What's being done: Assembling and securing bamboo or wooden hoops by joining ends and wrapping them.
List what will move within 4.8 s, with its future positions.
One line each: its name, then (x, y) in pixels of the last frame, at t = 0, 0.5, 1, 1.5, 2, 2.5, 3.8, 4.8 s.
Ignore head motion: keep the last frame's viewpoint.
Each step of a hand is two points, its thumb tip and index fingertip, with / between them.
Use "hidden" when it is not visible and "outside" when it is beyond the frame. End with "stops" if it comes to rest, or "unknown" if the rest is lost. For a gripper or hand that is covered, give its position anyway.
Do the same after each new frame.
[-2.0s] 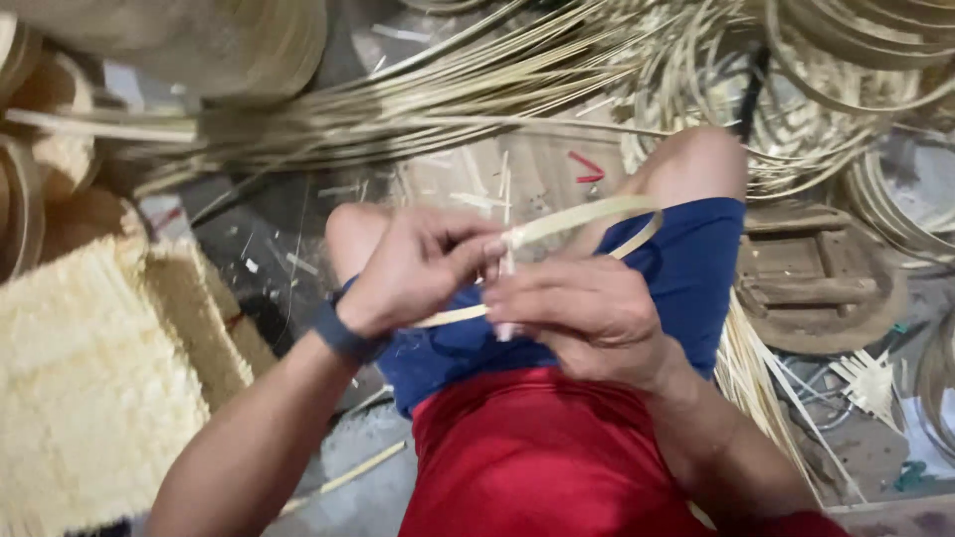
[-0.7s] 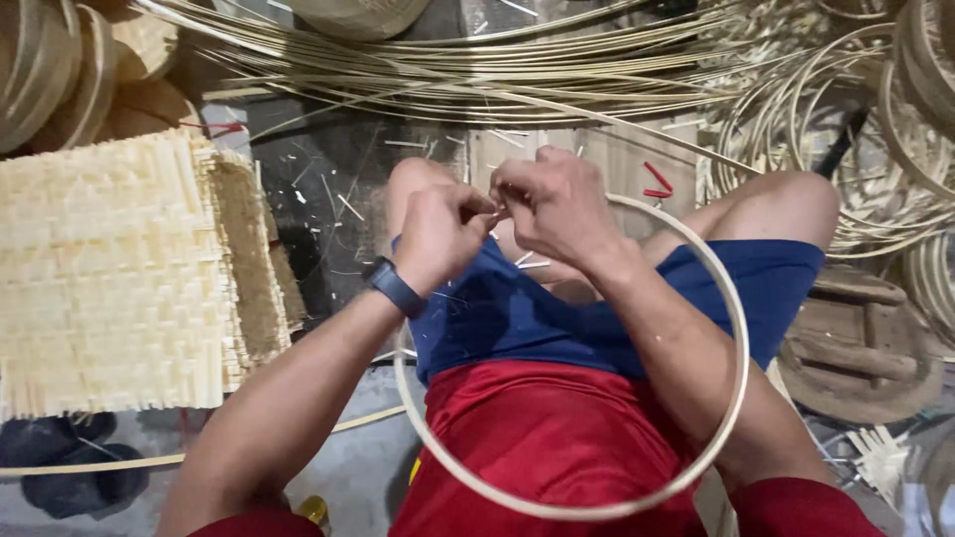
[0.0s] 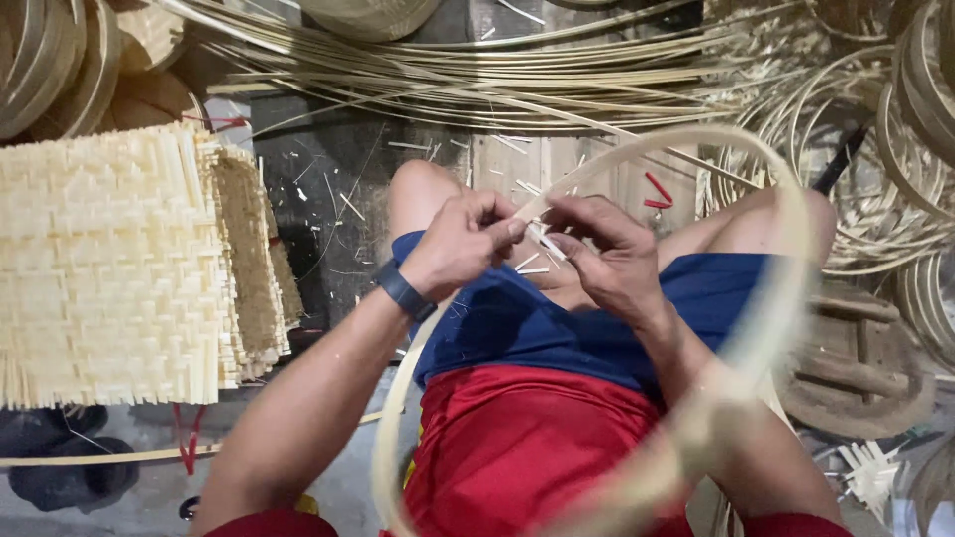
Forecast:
bamboo hoop: (592, 343) (434, 317) (432, 328) (438, 328) (477, 343) (616, 222) (614, 223) (620, 271)
thin white binding strip: (543, 239) (561, 246) (575, 258) (578, 264) (585, 258) (613, 184) (594, 217) (555, 190)
left hand: (520, 225)/(517, 230) (551, 246)/(557, 235) (544, 214)/(561, 227) (552, 206)/(571, 228) (578, 212)/(592, 212) (581, 188)/(583, 171) (578, 218)/(589, 197) (533, 179)/(559, 179)
right hand: (559, 247)/(553, 219) (570, 255)/(566, 242) (579, 244)/(588, 245) (588, 252)/(596, 249) (584, 249)/(604, 230) (672, 240)/(645, 248) (598, 226)/(595, 255) (560, 208)/(617, 154)

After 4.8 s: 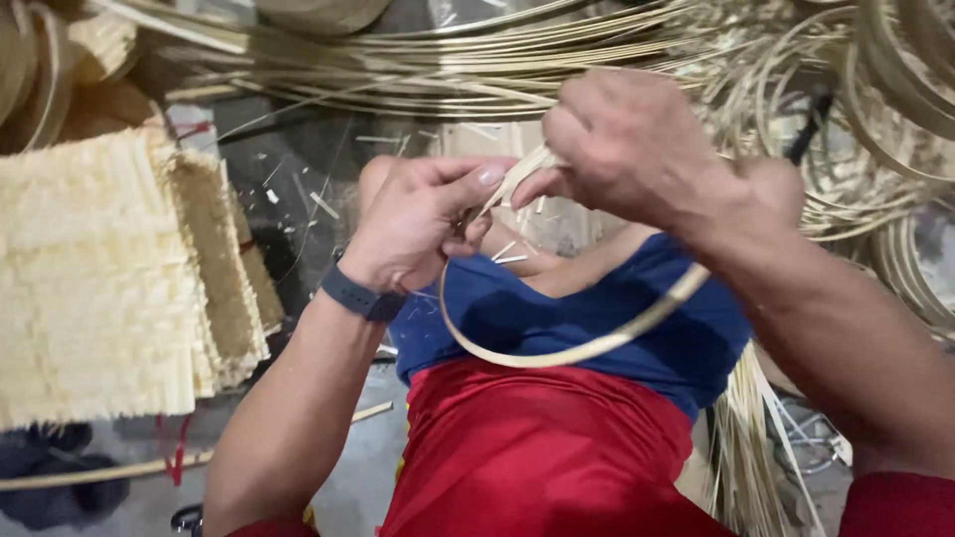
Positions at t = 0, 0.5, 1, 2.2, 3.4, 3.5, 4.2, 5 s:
bamboo hoop: (585, 257) (575, 259) (582, 252) (558, 186) hidden hidden hidden hidden
flat bamboo hoop strip: hidden hidden hidden hidden hidden hidden (486, 102) (595, 230)
thin white binding strip: (515, 179) (487, 197) hidden hidden hidden hidden hidden hidden
left hand: (491, 170)/(519, 168) (474, 193)/(490, 199) (465, 96)/(481, 195) (433, 106)/(455, 147) (467, 140)/(478, 156) (477, 138)/(484, 155) (485, 103)/(488, 108) (325, 130)/(330, 132)
right hand: (521, 197)/(573, 139) (498, 194)/(518, 182) (502, 175)/(547, 166) (713, 100)/(671, 141) (903, 210)/(900, 202) (847, 226)/(852, 219) (742, 229)/(747, 225) outside/(950, 231)

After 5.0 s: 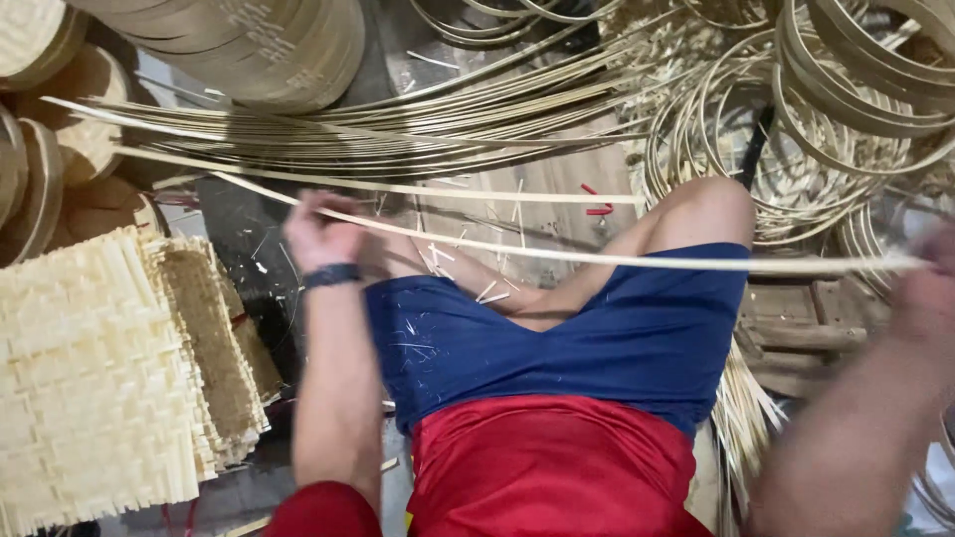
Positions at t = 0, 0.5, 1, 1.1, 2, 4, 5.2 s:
flat bamboo hoop strip: (567, 257) (563, 310) (528, 289) (527, 290) (548, 312) (479, 187) (520, 186)
left hand: (308, 195)/(313, 196) (213, 155)/(247, 177) (497, 213)/(499, 240) (504, 214)/(505, 242) (532, 287)/(524, 306) (427, 222)/(445, 230) (477, 235)/(492, 239)

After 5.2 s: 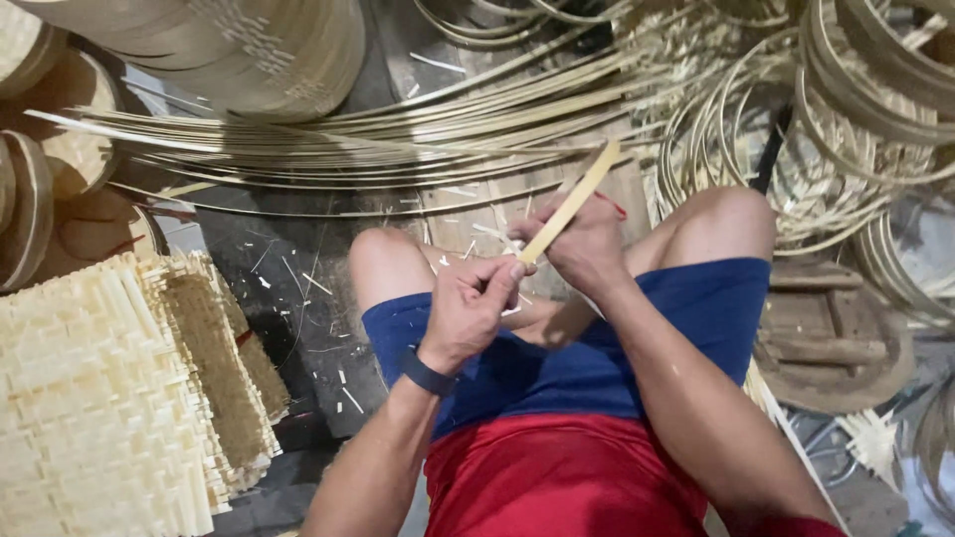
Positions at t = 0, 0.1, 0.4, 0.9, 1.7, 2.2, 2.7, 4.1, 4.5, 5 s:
flat bamboo hoop strip: (564, 216) (563, 212) (594, 241) (607, 245) (532, 139) (555, 190) (534, 166) (512, 188) (500, 389) (461, 374)
long white binding strip: (518, 246) (516, 243) (506, 238) (595, 178) (513, 219) (549, 243) (512, 346) (447, 250) (548, 216) (566, 216)
left hand: (519, 269)/(533, 272) (522, 267)/(534, 276) (533, 274)/(537, 296) (549, 297)/(562, 305) (520, 242)/(531, 248) (519, 269)/(531, 268) (507, 243)/(518, 252) (456, 271)/(437, 242) (450, 283)/(457, 282) (490, 270)/(496, 278)
right hand: (516, 228)/(523, 225) (545, 237)/(550, 217) (512, 242)/(525, 233) (561, 193)/(542, 201) (581, 289)/(577, 282) (558, 276)/(550, 253) (598, 317)/(588, 301) (441, 258)/(414, 250) (461, 301)/(448, 291) (514, 264)/(524, 255)

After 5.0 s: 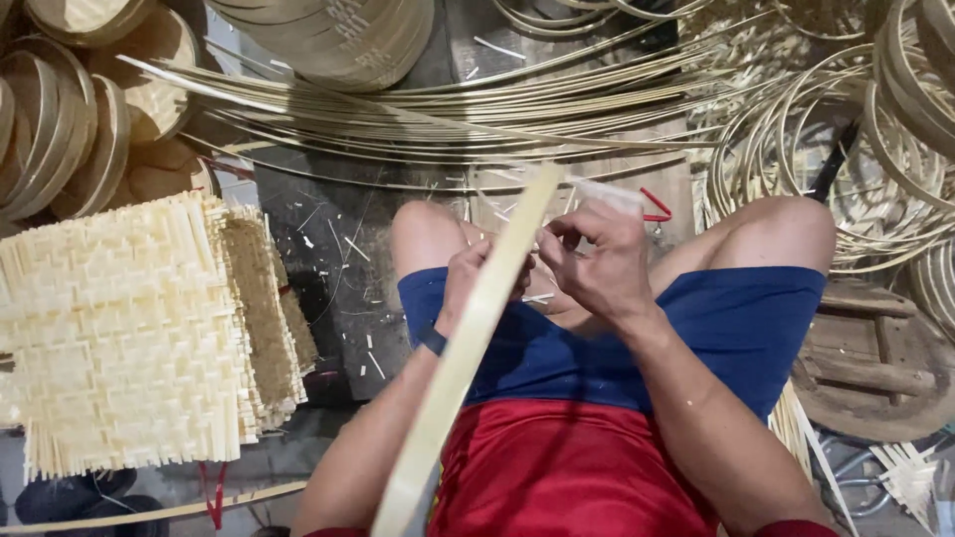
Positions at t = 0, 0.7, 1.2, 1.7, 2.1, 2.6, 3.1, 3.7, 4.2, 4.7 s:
flat bamboo hoop strip: (475, 343) (499, 358) (506, 355) (457, 348) (461, 344) (512, 343) (607, 286) (596, 296) (636, 244) (605, 259)
long white binding strip: (597, 194) (529, 164) (526, 204) (521, 86) (552, 112) (592, 102) (590, 194) (563, 338) (601, 388) (573, 354)
left hand: (515, 247)/(520, 256) (535, 228)/(534, 265) (548, 225)/(537, 263) (571, 206)/(563, 244) (574, 209)/(563, 248) (577, 209)/(570, 233) (581, 200)/(573, 189) (579, 212)/(580, 203) (594, 224)/(612, 204) (577, 238)/(585, 223)
right hand: (539, 237)/(550, 230) (558, 243)/(580, 244) (555, 251)/(566, 234) (583, 251)/(589, 236) (580, 258)/(592, 248) (591, 269)/(599, 260) (648, 220)/(695, 140) (511, 459)/(538, 471) (666, 240)/(624, 256) (584, 268)/(589, 306)

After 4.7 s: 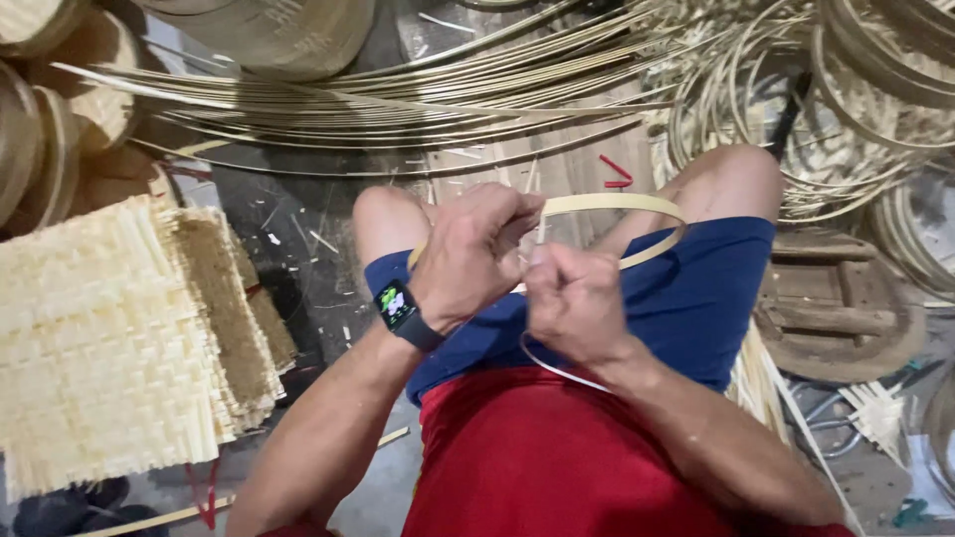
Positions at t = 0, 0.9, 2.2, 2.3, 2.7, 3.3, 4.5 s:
flat bamboo hoop strip: (555, 239) (613, 266) (584, 197) (578, 211) (588, 244) hidden hidden
long white binding strip: (534, 336) (544, 169) (740, 216) (732, 234) (764, 338) hidden (743, 242)
left hand: (527, 221)/(532, 205) (493, 142)/(523, 179) (427, 131)/(435, 173) (433, 133)/(442, 175) (476, 145)/(479, 173) (444, 186)/(445, 167) (118, 157)/(122, 133)
right hand: (538, 250)/(548, 287) (549, 158)/(572, 129) (770, 96)/(759, 150) (757, 106)/(741, 161) (715, 154)/(713, 177) (694, 98)/(681, 114) (844, 133)/(838, 118)

